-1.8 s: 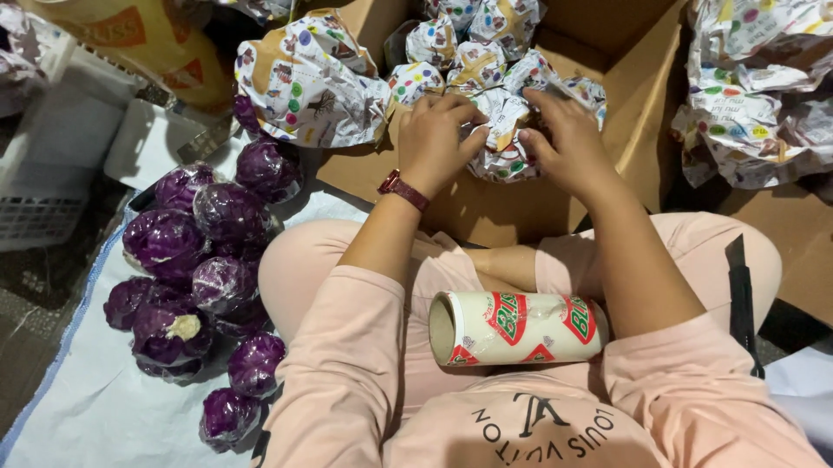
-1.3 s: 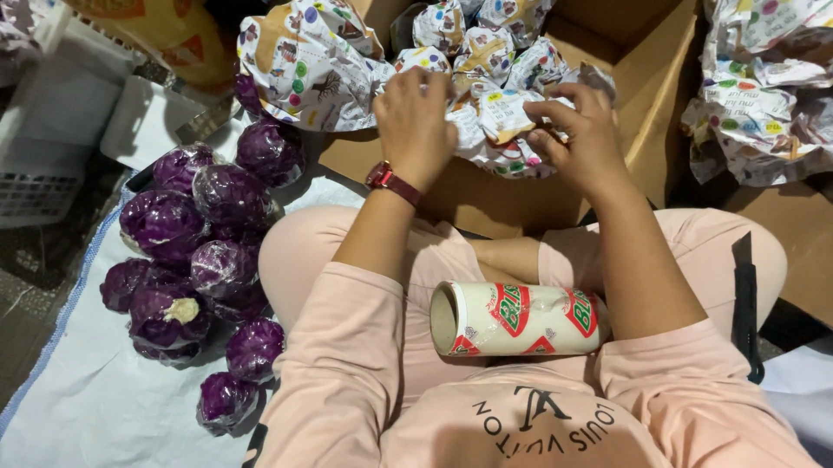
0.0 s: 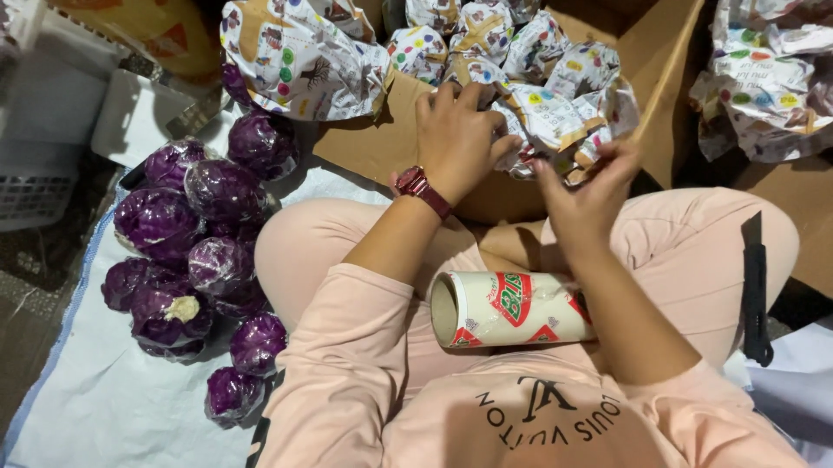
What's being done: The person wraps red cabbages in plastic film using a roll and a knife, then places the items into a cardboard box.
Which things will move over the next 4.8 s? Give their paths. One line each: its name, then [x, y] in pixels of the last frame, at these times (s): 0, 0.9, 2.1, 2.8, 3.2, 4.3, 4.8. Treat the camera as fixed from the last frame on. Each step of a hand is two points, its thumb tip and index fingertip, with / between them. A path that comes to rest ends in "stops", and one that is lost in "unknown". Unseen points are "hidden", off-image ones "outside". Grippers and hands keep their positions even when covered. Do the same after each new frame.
white wrapping paper with colorful dots: [553, 127] [522, 130] [535, 121] [529, 138] [541, 137] [550, 112] [542, 108]
left hand: [518, 139]/[497, 131] [471, 97]/[465, 106] [468, 146]/[469, 132] [484, 140]/[525, 92] [525, 150]/[519, 91] [529, 137]/[495, 84] [510, 131]/[489, 78]
right hand: [536, 163]/[597, 146] [558, 154]/[573, 109] [571, 148]/[592, 116] [578, 133]/[574, 106] [570, 179]/[574, 168] [564, 162]/[570, 144] [625, 115]/[618, 99]

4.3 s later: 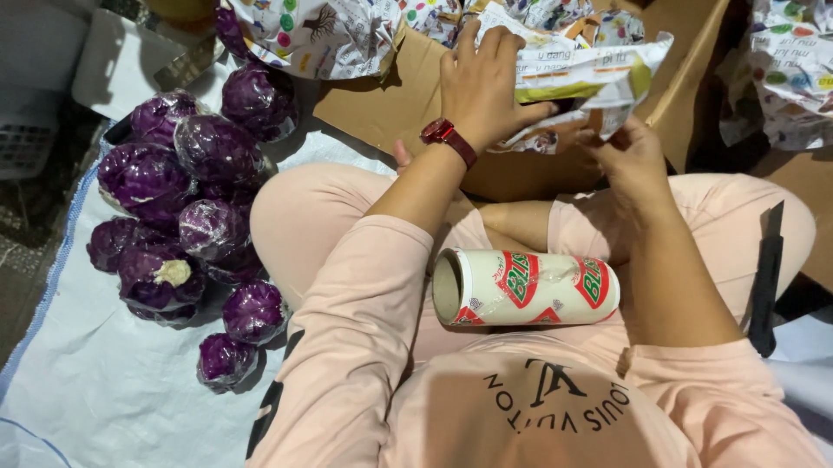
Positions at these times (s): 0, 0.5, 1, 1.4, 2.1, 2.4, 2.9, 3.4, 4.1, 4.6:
red cabbage: hidden hidden [556, 74] [542, 88] [535, 96] [535, 97] [540, 94] [541, 102] [541, 87] [558, 95]
white wrapping paper with colorful dots: [573, 81] [564, 76] [569, 55] [564, 51] [569, 55] [570, 53] [563, 40] [509, 38] [496, 41] [488, 55]
left hand: [548, 107]/[516, 46] [529, 100]/[510, 40] [548, 80]/[494, 43] [529, 69]/[487, 38] [535, 71]/[498, 43] [523, 51]/[506, 43] [506, 30]/[496, 38] outside/[445, 45] outside/[441, 44] outside/[428, 50]
right hand: [583, 136]/[591, 117] [651, 89]/[645, 71] [593, 130]/[581, 110] [600, 137]/[582, 131] [549, 122]/[564, 97] [513, 123]/[569, 109] [522, 128]/[581, 97] [552, 138]/[570, 80] [522, 108]/[564, 43] [531, 125]/[595, 59]

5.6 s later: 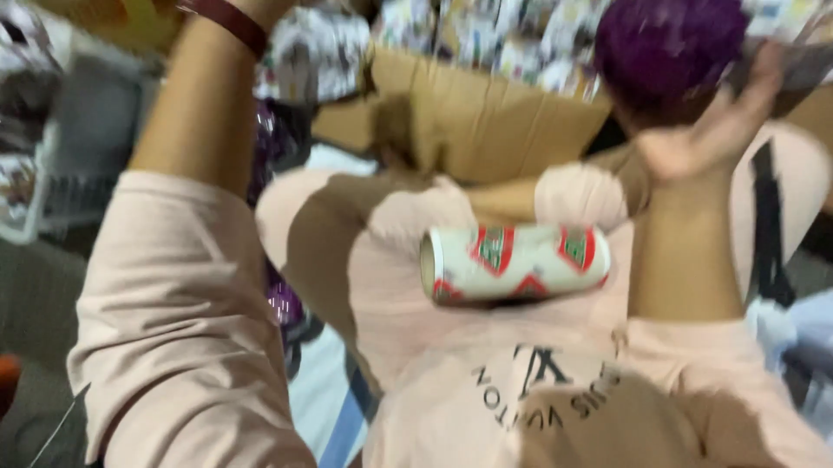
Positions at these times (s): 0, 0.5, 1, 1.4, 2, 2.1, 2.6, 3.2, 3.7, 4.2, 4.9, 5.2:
red cabbage: [669, 45] [726, 165] [768, 195] [711, 203] [686, 201] [677, 200] [686, 211] [672, 212] [575, 257] [566, 298] [552, 319] [557, 325]
roll of plastic film: [514, 263] [526, 276] [564, 290] [567, 302] [562, 306] [552, 292] [543, 302] [550, 316] [597, 425] stops
right hand: [764, 58]/[702, 6] [832, 165]/[745, 103] outside/[760, 129] [818, 209]/[716, 145] [777, 221]/[679, 161] [763, 224]/[674, 165] [780, 221]/[664, 168] [751, 223]/[656, 171] [624, 259]/[574, 216] [594, 319]/[589, 267] [619, 277]/[575, 271] [636, 278]/[562, 264]

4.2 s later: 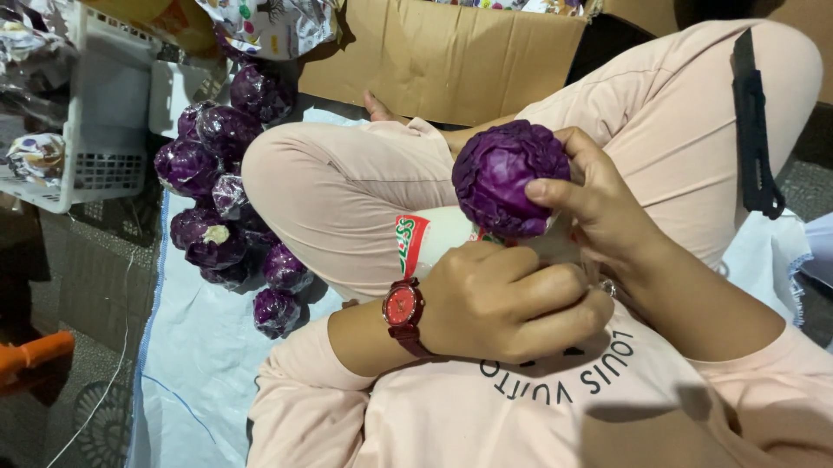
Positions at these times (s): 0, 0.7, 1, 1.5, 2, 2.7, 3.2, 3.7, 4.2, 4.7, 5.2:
red cabbage: [512, 178] [499, 200] [500, 200] [497, 197] [510, 216] [509, 219] [507, 196] [492, 182] [493, 181] [510, 183] [541, 171]
roll of plastic film: [487, 242] [487, 242] [487, 242] [487, 242] [487, 242] [487, 242] [487, 242] [487, 242] [487, 242] [487, 242] [467, 199]
left hand: [599, 306]/[597, 296] [519, 139]/[503, 137] [515, 150]/[513, 148] [517, 146]/[513, 146] [528, 167]/[525, 165] [520, 186]/[508, 161] [513, 174]/[505, 166] [489, 140]/[488, 143] [491, 130]/[493, 134] [469, 107]/[485, 93] [449, 227]/[449, 204]
right hand: [533, 188]/[537, 150] [567, 157]/[529, 163] [576, 147]/[518, 159] [544, 185]/[546, 166] [602, 80]/[603, 106] [457, 168]/[436, 150] [516, 68]/[532, 53] [523, 90]/[535, 77] [517, 221]/[529, 129] [501, 243]/[519, 152] [524, 225]/[566, 112]

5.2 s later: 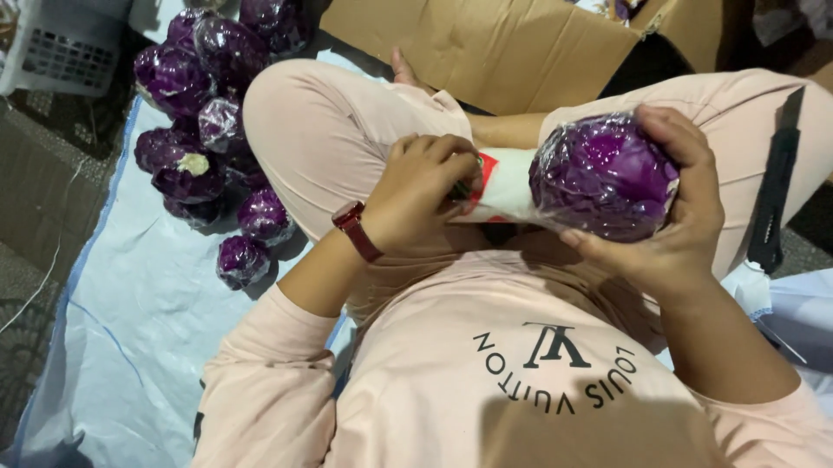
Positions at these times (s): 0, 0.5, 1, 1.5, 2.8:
red cabbage: [603, 177] [588, 154] [572, 191] [569, 184] [566, 117]
black utility knife: [778, 182] [778, 182] [778, 182] [778, 182] [769, 238]
left hand: [468, 213]/[476, 189] [506, 154]/[509, 170] [505, 103]/[507, 113] [493, 104]/[501, 68] [579, 157]/[560, 55]
right hand: [566, 229]/[650, 122] [556, 207]/[627, 94] [589, 235]/[580, 128] [622, 151]/[557, 144] [766, 271]/[779, 227]

